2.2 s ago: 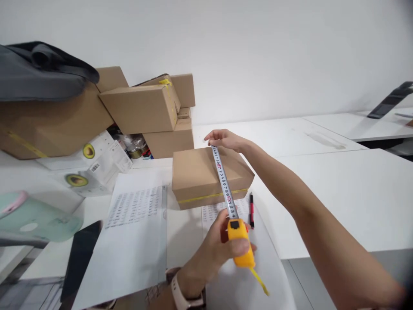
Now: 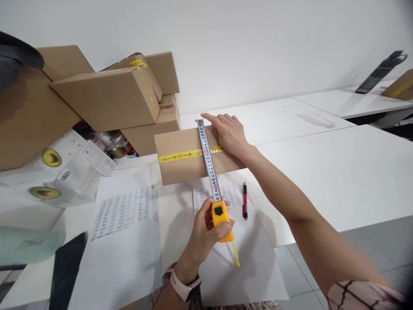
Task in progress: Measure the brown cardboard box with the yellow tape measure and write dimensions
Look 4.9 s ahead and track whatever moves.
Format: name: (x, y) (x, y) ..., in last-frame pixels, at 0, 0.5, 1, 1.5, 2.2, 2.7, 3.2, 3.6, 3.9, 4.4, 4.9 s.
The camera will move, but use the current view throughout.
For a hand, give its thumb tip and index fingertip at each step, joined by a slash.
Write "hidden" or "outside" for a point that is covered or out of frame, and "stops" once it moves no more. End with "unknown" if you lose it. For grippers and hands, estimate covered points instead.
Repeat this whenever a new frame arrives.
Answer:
yellow tape measure: (222, 220) (226, 225) (223, 224) (222, 221) (216, 251) (212, 246) (193, 178) (182, 141) stops
red and black pen: (245, 201) (245, 201) (245, 201) (245, 201) (245, 201) (245, 201) (247, 200) (252, 202) (269, 198) (254, 202) (256, 197)
white paper sheet with handwritten numbers: (237, 241) (237, 241) (237, 241) (237, 241) (237, 241) (237, 241) (237, 241) (237, 241) (237, 241) (228, 228) (224, 219)
left hand: (231, 221)/(224, 205) (236, 229)/(226, 210) (230, 225)/(224, 209) (234, 231)/(225, 210) (226, 265)/(218, 231) (221, 259)/(195, 210) unknown
right hand: (218, 125)/(204, 116) (213, 130)/(200, 124) (209, 133)/(197, 122) (209, 133)/(197, 123) (232, 148)/(220, 139) (234, 212)/(231, 204) (246, 201)/(241, 192) (257, 205)/(245, 202) (266, 204)/(263, 200) (239, 192)/(235, 198) (234, 196)/(242, 203)

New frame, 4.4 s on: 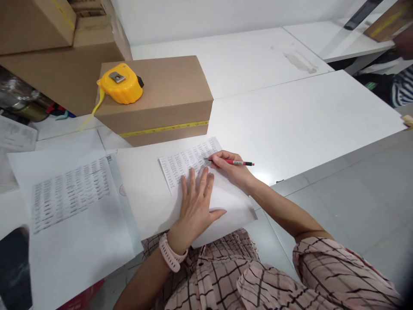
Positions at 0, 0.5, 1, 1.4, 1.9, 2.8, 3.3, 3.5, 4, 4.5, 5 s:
red and black pen: (232, 162) (233, 155) (230, 158) (231, 158) (231, 157) (230, 157) (231, 156) (232, 155) (233, 156) (225, 176) (216, 179)
right hand: (216, 154)/(212, 159) (211, 158)/(219, 163) (210, 160)/(218, 165) (210, 160)/(219, 165) (210, 160)/(219, 165) (210, 159)/(220, 164) (211, 159)/(220, 164) (211, 158)/(221, 163) (214, 155)/(222, 162) (232, 168)/(215, 163) (236, 168)/(220, 157)

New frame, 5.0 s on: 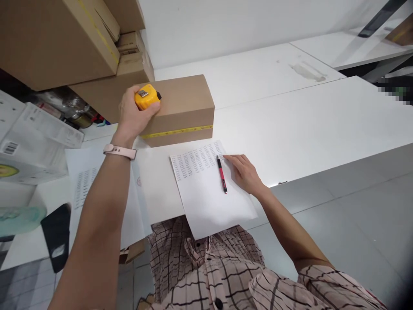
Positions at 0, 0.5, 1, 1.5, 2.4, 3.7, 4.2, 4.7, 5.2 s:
yellow tape measure: (147, 96) (182, 110) (161, 123) (142, 112) (109, 102) (182, 141) (186, 147) (134, 149) (123, 132)
left hand: (159, 101)/(136, 88) (186, 111)/(177, 100) (161, 123)/(158, 112) (134, 107)/(138, 103) (98, 90)/(108, 97) (167, 121)/(182, 129) (174, 130)/(187, 134) (140, 149)/(131, 137) (124, 130)/(120, 116)
right hand: (238, 167)/(222, 157) (224, 123)/(211, 122) (185, 108)/(178, 115) (199, 86)/(201, 91) (197, 86)/(202, 95) (166, 73)/(173, 83) (165, 72)/(171, 82) (209, 93)/(208, 86) (199, 59)/(206, 71)

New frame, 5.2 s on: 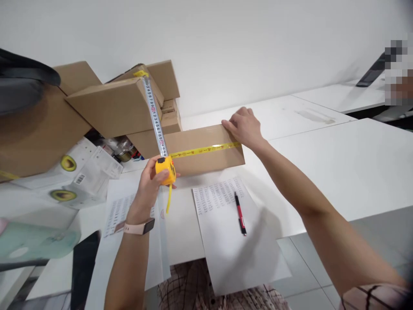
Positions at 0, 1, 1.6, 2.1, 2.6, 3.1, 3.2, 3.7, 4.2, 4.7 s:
yellow tape measure: (165, 171) (212, 207) (216, 210) (210, 217) (210, 264) (219, 250) (214, 244) (190, 154) (186, 153) (186, 153)
red and black pen: (240, 214) (240, 214) (240, 214) (240, 214) (240, 214) (240, 214) (240, 214) (243, 216) (278, 206) (263, 194)
left hand: (170, 171)/(165, 159) (215, 208)/(212, 192) (220, 215)/(215, 195) (215, 226)/(209, 200) (215, 282)/(209, 236) (223, 263)/(205, 216) (218, 254)/(200, 213) (196, 164)/(190, 142) (231, 197)/(234, 194) (236, 217)/(241, 206)
right hand: (223, 120)/(227, 126) (207, 121)/(200, 120) (209, 122)/(200, 122) (205, 126)/(201, 120) (234, 160)/(223, 150) (238, 210)/(232, 201) (233, 210)/(230, 201) (244, 209)/(236, 205) (260, 195)/(265, 197) (244, 191)/(248, 197)

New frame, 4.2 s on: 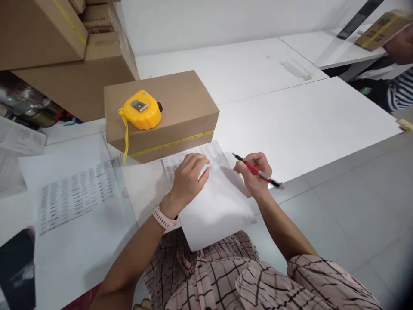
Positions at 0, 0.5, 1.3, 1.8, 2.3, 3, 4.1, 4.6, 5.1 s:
yellow tape measure: (142, 111) (142, 111) (142, 111) (142, 111) (142, 111) (142, 111) (142, 111) (143, 108) (154, 107)
red and black pen: (257, 171) (241, 159) (237, 161) (238, 160) (239, 160) (239, 160) (239, 172) (230, 181) (230, 181)
left hand: (206, 166)/(210, 163) (211, 184)/(217, 172) (211, 184)/(217, 172) (210, 184)/(216, 172) (211, 184)/(216, 172) (211, 184)/(216, 172) (210, 183)/(215, 171) (156, 128)/(146, 102) (173, 131)/(160, 118)
right hand: (238, 161)/(243, 163) (221, 157)/(224, 163) (218, 160)/(226, 167) (219, 159)/(227, 166) (220, 159)/(228, 166) (221, 159)/(229, 166) (233, 171)/(226, 160) (242, 168)/(228, 156) (245, 159)/(237, 154)

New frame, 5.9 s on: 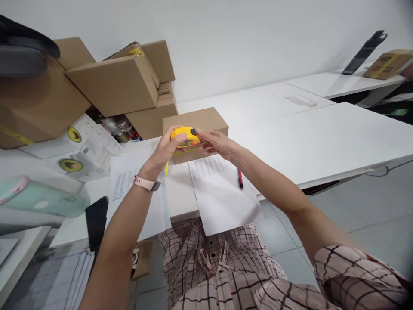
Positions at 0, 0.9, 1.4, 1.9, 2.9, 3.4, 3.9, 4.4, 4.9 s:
yellow tape measure: (185, 137) (137, 136) (150, 132) (149, 130) (195, 162) (204, 170) (163, 162) (154, 144) (207, 171)
left hand: (186, 134)/(186, 130) (136, 126)/(140, 127) (147, 121)/(152, 123) (148, 120)/(153, 122) (187, 136)/(198, 142) (197, 144)/(207, 148) (170, 151)/(160, 145) (159, 133)/(156, 127) (211, 157)/(207, 152)
right hand: (194, 128)/(197, 140) (214, 112)/(219, 117) (213, 113)/(220, 120) (213, 113)/(221, 119) (188, 106)/(192, 111) (187, 105)/(193, 111) (227, 101)/(224, 111) (213, 96)/(217, 105) (208, 97)/(199, 90)

